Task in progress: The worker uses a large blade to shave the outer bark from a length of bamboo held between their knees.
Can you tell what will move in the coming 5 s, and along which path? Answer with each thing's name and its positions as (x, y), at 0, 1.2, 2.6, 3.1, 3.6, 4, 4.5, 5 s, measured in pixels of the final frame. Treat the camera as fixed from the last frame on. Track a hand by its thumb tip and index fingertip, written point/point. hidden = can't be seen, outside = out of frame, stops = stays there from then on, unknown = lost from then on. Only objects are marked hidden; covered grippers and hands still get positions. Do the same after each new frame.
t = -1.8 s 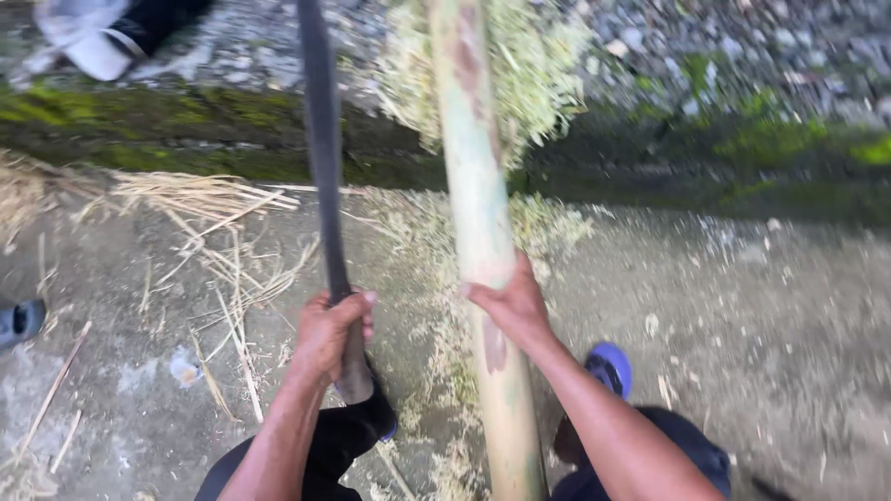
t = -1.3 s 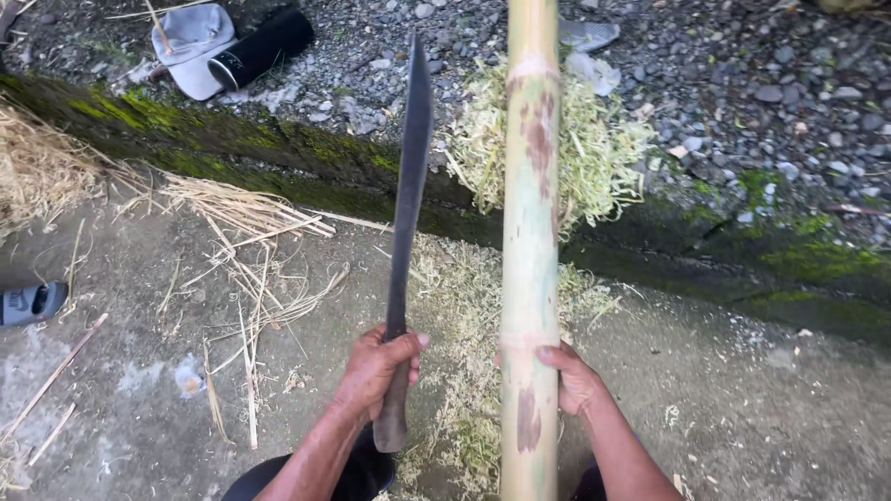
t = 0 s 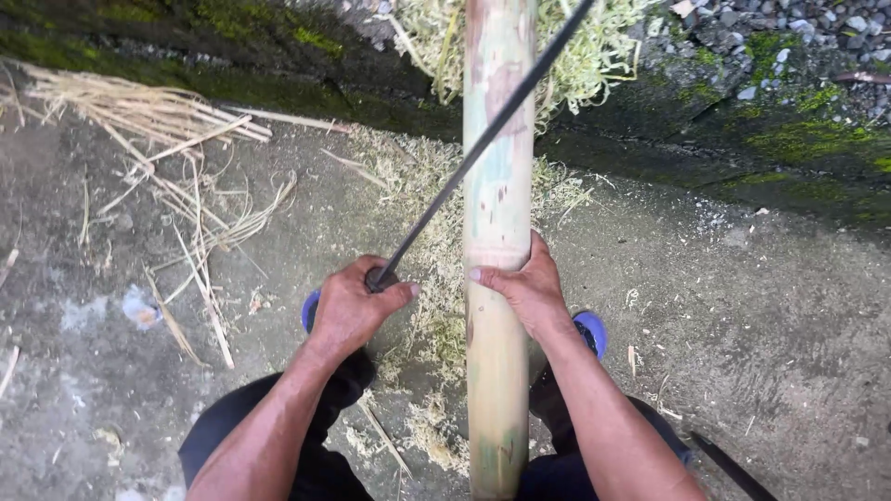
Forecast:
long machete with wooden handle: (466, 164) (527, 263) (471, 301) (475, 292) (473, 282) (486, 247) (491, 257) (489, 276)
thick bamboo pole: (498, 244) (508, 267) stops
left hand: (412, 292)/(386, 285) (428, 318)/(405, 302) (398, 295)/(386, 299) (416, 263)/(413, 264) (419, 253)/(408, 256) (410, 247)/(398, 257) (410, 239)/(408, 246) (408, 261)/(403, 260)
right hand: (474, 273)/(511, 231) (685, 218)/(641, 211) (596, 283)/(580, 265) (620, 235)/(605, 215) (614, 229)/(601, 211) (609, 253)/(595, 235) (613, 238)/(596, 229) (612, 244)/(602, 230)

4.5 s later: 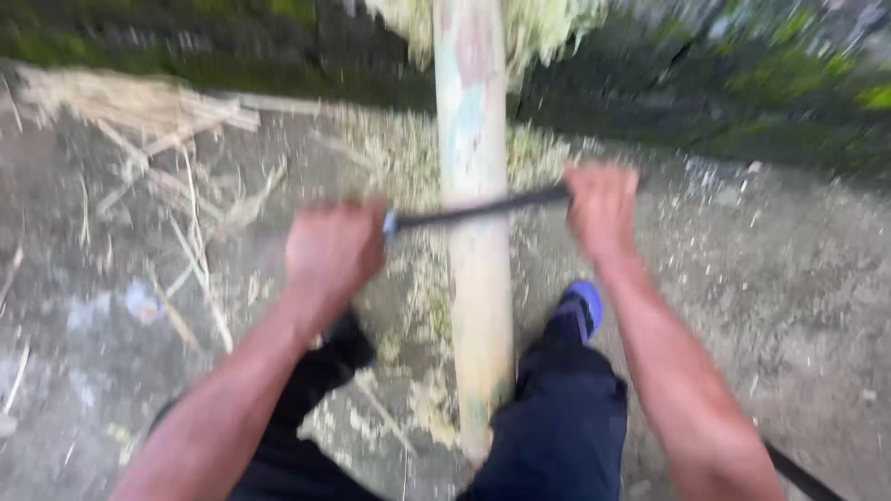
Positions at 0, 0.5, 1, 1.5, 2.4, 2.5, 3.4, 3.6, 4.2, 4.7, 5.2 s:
long machete with wooden handle: (452, 217) (452, 237) (457, 236) (464, 223) (478, 225) (474, 229) (484, 203) (478, 222) (482, 203) (474, 230) (473, 217)
left hand: (364, 205)/(363, 211) (366, 228)/(361, 227) (369, 234)/(368, 237) (360, 238)/(357, 244) (367, 237)/(366, 247) (366, 229)/(365, 241) (371, 211)/(369, 221) (371, 239)/(367, 248) (375, 214)/(374, 221) (364, 234)/(366, 249) (370, 235)/(368, 240)
right hand: (576, 189)/(558, 182) (573, 195)/(563, 181) (584, 200)/(568, 183) (589, 215)/(570, 190) (579, 198)/(573, 181) (578, 201)/(572, 182) (595, 189)/(582, 169) (595, 188)/(582, 167) (590, 175)/(578, 158) (575, 211)/(559, 192) (577, 204)/(560, 185)

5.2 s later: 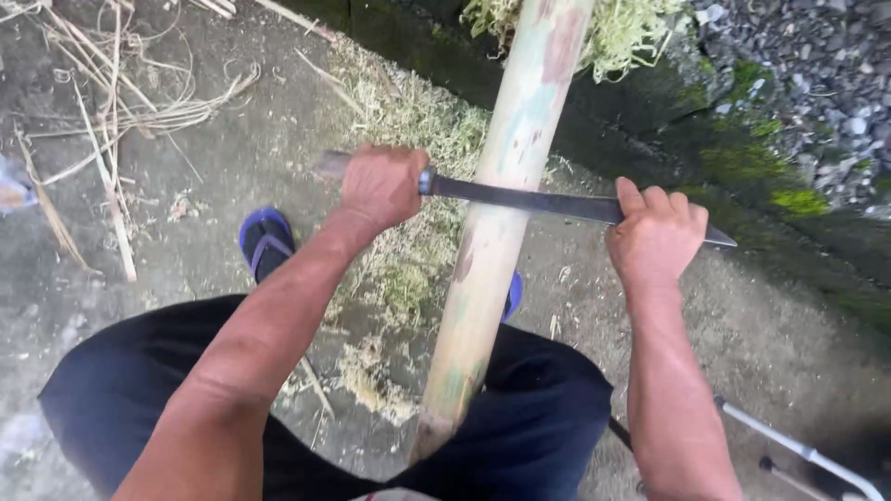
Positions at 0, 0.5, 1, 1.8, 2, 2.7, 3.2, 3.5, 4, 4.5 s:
long machete with wooden handle: (522, 199) (515, 212) (509, 214) (494, 198) (496, 188) (505, 171) (500, 180) (488, 192) (515, 147) (509, 113)
left hand: (409, 184)/(407, 188) (399, 190)/(398, 200) (401, 188)/(402, 193) (477, 170)/(458, 172) (489, 158)/(469, 167) (521, 164)/(508, 163) (505, 163)/(484, 167) (501, 164)/(480, 165) (491, 143)/(491, 121) (514, 135)/(504, 99)
right hand: (620, 218)/(611, 196) (623, 215)/(615, 193) (615, 220)/(607, 208) (585, 223)/(578, 204) (575, 223)/(573, 201) (557, 215)/(555, 194) (566, 217)/(564, 200) (569, 218)/(566, 202) (599, 182)/(594, 169) (586, 149)/(588, 152)

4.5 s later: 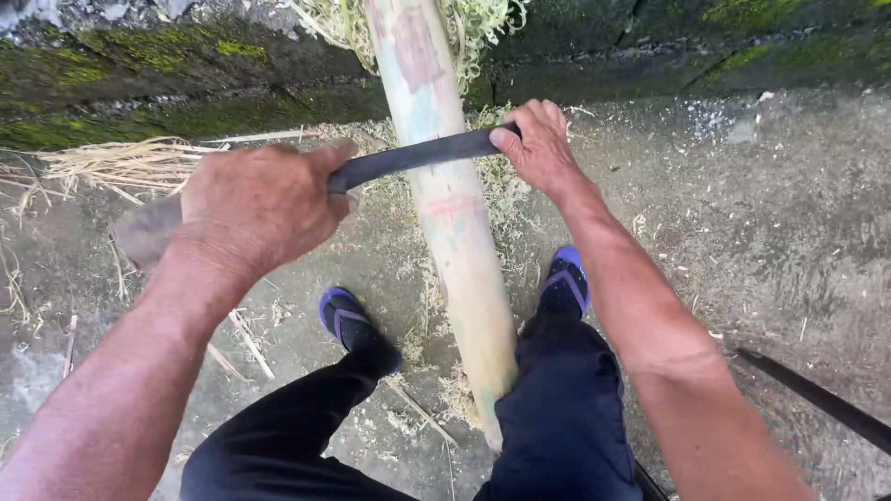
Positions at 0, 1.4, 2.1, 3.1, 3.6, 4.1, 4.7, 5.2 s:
long machete with wooden handle: (373, 166) (372, 192) (384, 194) (404, 184) (418, 189) (422, 201) (435, 202) (438, 226)
left hand: (345, 206)/(333, 173) (324, 223)/(307, 228) (330, 233)/(319, 245) (335, 230)/(328, 237) (341, 231)/(335, 245) (344, 240)/(340, 249) (348, 249)/(358, 246) (356, 269)/(367, 265)
right hand: (490, 136)/(507, 130) (491, 166)/(514, 157) (498, 169)/(524, 156) (498, 163)/(532, 130) (493, 159)/(524, 132) (504, 173)/(541, 153) (508, 183)/(534, 149) (510, 189)/(534, 162)

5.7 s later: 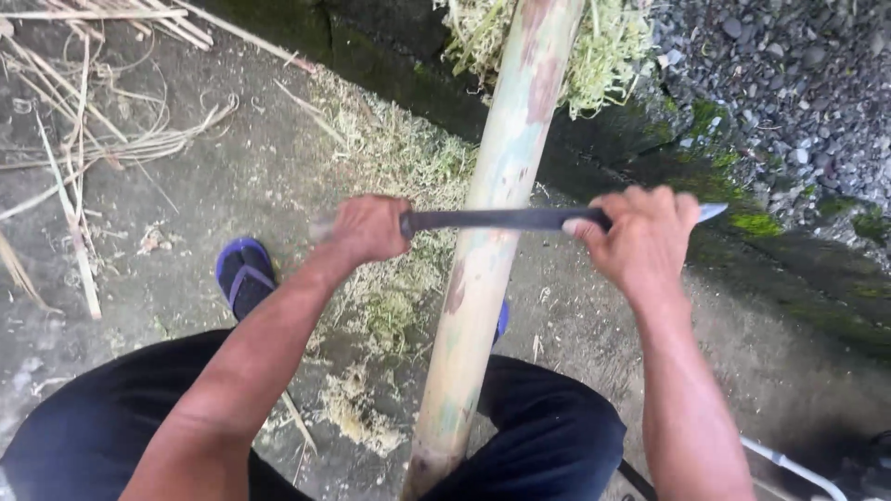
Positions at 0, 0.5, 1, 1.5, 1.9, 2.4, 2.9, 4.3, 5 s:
long machete with wooden handle: (512, 218) (511, 188) (526, 198) (510, 219) (514, 266) (506, 245) (502, 246) (523, 215) (384, 123)
left hand: (395, 225)/(401, 228) (404, 190)/(404, 200) (410, 207)/(407, 204) (405, 213)/(413, 212) (409, 270)/(410, 261) (415, 230)/(407, 232) (409, 230)/(406, 224) (402, 209)/(406, 214) (357, 247)/(353, 225)
right hand: (570, 209)/(600, 198) (582, 206)/(606, 192) (587, 208)/(611, 199) (586, 227)/(602, 220) (576, 296)/(599, 279) (599, 265)/(595, 246) (597, 254)/(589, 244) (614, 207)/(616, 213) (466, 242)/(477, 210)

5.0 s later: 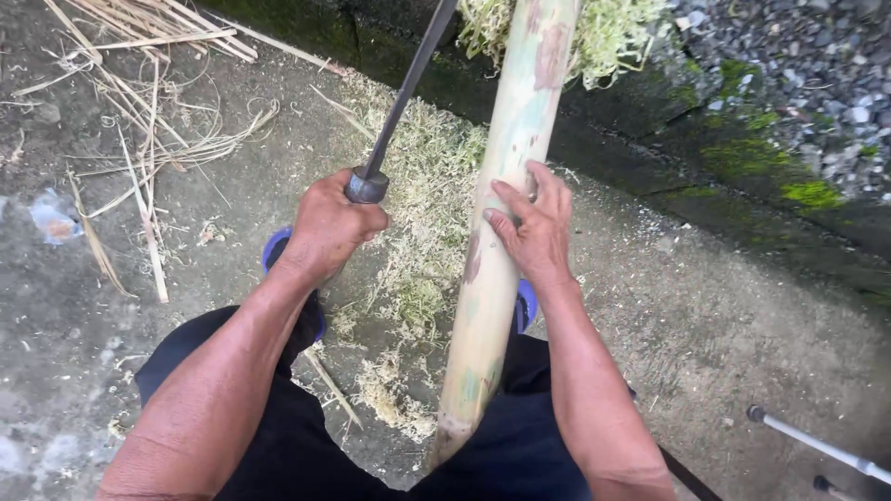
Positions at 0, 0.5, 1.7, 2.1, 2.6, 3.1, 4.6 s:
long machete with wooden handle: (401, 104) (429, 111) (466, 133) (459, 129) (460, 112) (464, 83) (501, 266)
thick bamboo pole: (498, 220) (498, 220) (498, 220) (503, 226) (510, 226) (500, 194) (506, 236)
left hand: (379, 223)/(375, 203) (393, 221)/(387, 202) (401, 231)/(397, 209) (396, 231)/(399, 206) (396, 227)/(400, 204) (420, 209)/(416, 192) (396, 263)/(391, 264)
right hand: (483, 221)/(494, 189) (519, 237)/(534, 219) (559, 227)/(553, 243) (491, 190)/(547, 159) (529, 204)/(509, 186) (507, 229)/(488, 208) (619, 245)/(596, 249)

